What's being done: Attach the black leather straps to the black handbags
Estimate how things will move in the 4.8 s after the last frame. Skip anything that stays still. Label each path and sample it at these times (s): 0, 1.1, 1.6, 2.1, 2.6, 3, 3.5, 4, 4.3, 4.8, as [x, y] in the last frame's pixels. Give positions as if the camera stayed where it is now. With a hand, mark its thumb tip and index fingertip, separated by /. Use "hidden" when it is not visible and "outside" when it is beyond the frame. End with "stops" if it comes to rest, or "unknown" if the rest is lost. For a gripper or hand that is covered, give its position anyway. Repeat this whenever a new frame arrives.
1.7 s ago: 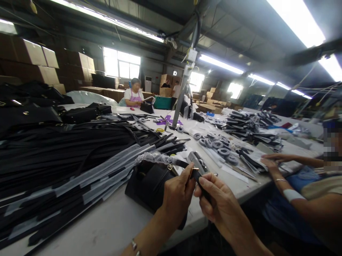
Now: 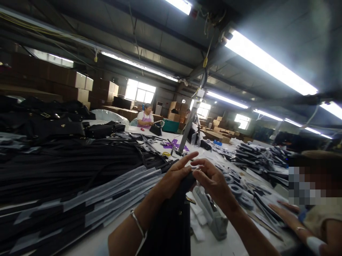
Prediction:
black leather handbag: [170, 222] [136, 234] [140, 232] [126, 232] [126, 232] [126, 232] [141, 231] [140, 226] [141, 226] [134, 230]
black leather strap with plastic sleeve: [188, 178] [159, 183] [138, 193] [116, 194] [107, 190] [120, 193] [156, 187] [155, 192] [151, 193] [142, 194]
left hand: [193, 166]/[196, 153] [143, 200]/[146, 192] [127, 205]/[128, 199] [110, 199]/[112, 197] [105, 193]/[106, 193] [129, 196]/[126, 185] [152, 201]/[151, 195] [151, 197]/[150, 189] [152, 199]/[150, 191] [136, 191]/[134, 199]
right hand: [193, 171]/[191, 165] [172, 153]/[172, 150] [143, 191]/[139, 185] [114, 199]/[112, 189] [95, 185]/[100, 174] [123, 188]/[123, 191] [146, 181]/[151, 182] [153, 186]/[158, 190] [148, 187]/[153, 191] [139, 202]/[139, 196]

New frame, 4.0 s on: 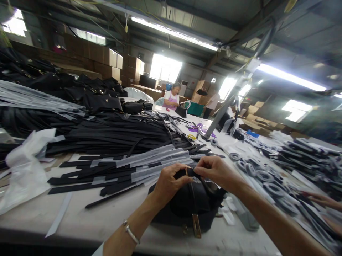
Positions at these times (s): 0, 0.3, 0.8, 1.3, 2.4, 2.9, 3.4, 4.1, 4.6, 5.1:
black leather handbag: [186, 203] [186, 202] [182, 205] [179, 204] [179, 204] [180, 205] [177, 206] stops
black leather strap with plastic sleeve: [197, 175] [192, 175] [184, 174] [174, 175] [160, 161] [188, 183] [179, 185] [182, 191] [182, 192] [177, 191]
left hand: [192, 178]/[191, 170] [193, 180]/[190, 172] [179, 170]/[177, 176] [142, 168]/[140, 174] [149, 158]/[146, 164] [172, 182]/[170, 172] [170, 181]/[170, 175] [171, 185]/[172, 178] [171, 185]/[171, 180] [176, 187]/[173, 183]
right hand: [195, 169]/[199, 174] [191, 169]/[196, 174] [183, 181]/[182, 175] [183, 179]/[182, 174] [158, 160]/[154, 156] [183, 169]/[185, 173] [171, 175]/[168, 175] [174, 181]/[170, 179] [176, 181]/[174, 185] [176, 182]/[176, 189]

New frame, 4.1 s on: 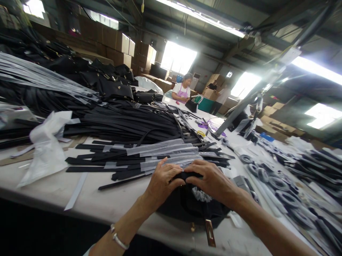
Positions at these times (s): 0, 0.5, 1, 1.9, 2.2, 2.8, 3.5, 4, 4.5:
black leather strap with plastic sleeve: [197, 189] [197, 191] [191, 189] [193, 190] [188, 184] [200, 195] [208, 207] [205, 189] [218, 197]
left hand: [185, 181]/[185, 174] [184, 181]/[185, 176] [189, 184]/[186, 179] [188, 188]/[184, 177] [168, 171]/[168, 180] [159, 180]/[152, 187] [164, 181]/[166, 182] [166, 183]/[166, 184] [163, 182]/[162, 183]
right hand: [188, 178]/[183, 174] [190, 179]/[188, 182] [190, 179]/[189, 186] [184, 175]/[184, 179] [182, 183]/[181, 176] [182, 185]/[181, 179] [187, 158]/[191, 176] [188, 159]/[193, 166] [203, 167]/[198, 172]

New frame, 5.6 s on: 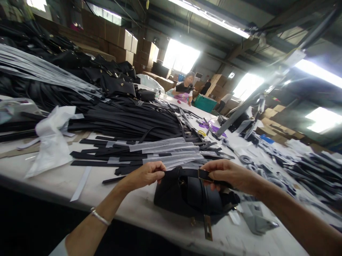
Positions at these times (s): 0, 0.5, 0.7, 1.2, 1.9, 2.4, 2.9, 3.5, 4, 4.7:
black leather handbag: [191, 196] [197, 196] [192, 194] [192, 200] [192, 197] [192, 199] [190, 200] [190, 202] [190, 204] [192, 205]
black leather strap with plastic sleeve: [214, 181] [220, 156] [215, 155] [226, 155] [227, 156] [225, 154] [225, 155] [230, 160] [234, 162] [235, 164]
left hand: [166, 175]/[165, 177] [179, 181]/[178, 182] [180, 183]/[180, 181] [179, 183]/[179, 184] [180, 174]/[178, 177] [179, 176]/[179, 178] [181, 177]/[179, 179] [176, 182]/[178, 183] stops
right hand: [208, 178]/[202, 180] [211, 164]/[209, 163] [208, 164]/[206, 161] [183, 181]/[184, 186] [184, 182]/[182, 184] [184, 183]/[181, 179] [181, 177]/[181, 180] [181, 180]/[181, 178] [183, 180]/[182, 179] [185, 185]/[182, 181]

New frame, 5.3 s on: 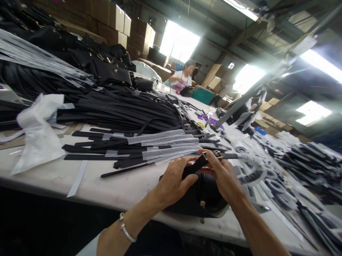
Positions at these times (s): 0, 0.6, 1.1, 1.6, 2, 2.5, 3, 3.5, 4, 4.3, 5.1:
black leather handbag: [198, 196] [202, 198] [204, 199] [207, 197] [218, 205] [224, 205] [228, 207] [223, 206] [217, 199] [221, 203] [214, 208]
black leather strap with plastic sleeve: [235, 156] [244, 155] [235, 157] [240, 157] [241, 157] [244, 158] [242, 154] [227, 153] [225, 148] [228, 147] [227, 148]
left hand: [193, 176]/[197, 162] [198, 178]/[198, 175] [199, 175]/[199, 180] [180, 177]/[182, 168] [237, 160]/[232, 151] [261, 164]/[256, 158] [262, 159]/[259, 156] [232, 147]/[225, 151] [235, 169]/[224, 158] [240, 169]/[226, 159] [228, 174]/[228, 155]
right hand: [207, 152]/[199, 152] [216, 155]/[208, 153] [216, 154]/[209, 154] [269, 190]/[267, 196] [261, 175]/[248, 171] [273, 170]/[272, 158] [264, 160]/[259, 154] [257, 161]/[252, 156] [248, 142]/[242, 138] [252, 161]/[247, 153] [239, 165]/[235, 171]

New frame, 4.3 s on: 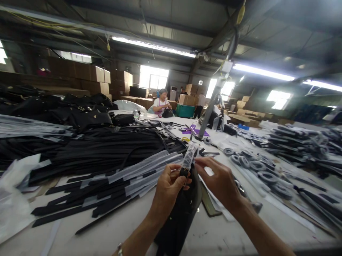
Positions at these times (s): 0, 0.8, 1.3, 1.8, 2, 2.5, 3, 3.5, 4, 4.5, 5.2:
black leather handbag: [179, 212] [178, 221] [178, 218] [178, 219] [178, 218] [181, 217] [180, 217] [179, 218] [177, 217] [175, 219] [175, 212]
black leather strap with plastic sleeve: [189, 156] [191, 156] [192, 157] [193, 156] [194, 155] [196, 159] [192, 156] [193, 160] [194, 157] [189, 161] [183, 168]
left hand: [187, 174]/[181, 169] [186, 181]/[184, 164] [187, 182]/[188, 170] [187, 187]/[189, 167] [186, 186]/[186, 166] [188, 182]/[194, 170] [186, 179]/[187, 172] [185, 178]/[183, 168] [185, 183]/[185, 174] [179, 185]/[178, 177] [170, 214]/[169, 189]
right hand: [198, 163]/[194, 158] [193, 170]/[192, 176] [192, 170]/[190, 173] [195, 173]/[196, 178] [194, 169]/[194, 173] [199, 176]/[196, 180] [197, 176]/[198, 177] [192, 177]/[192, 184] [191, 174]/[191, 179] [187, 181]/[186, 190] [180, 201]/[178, 209]

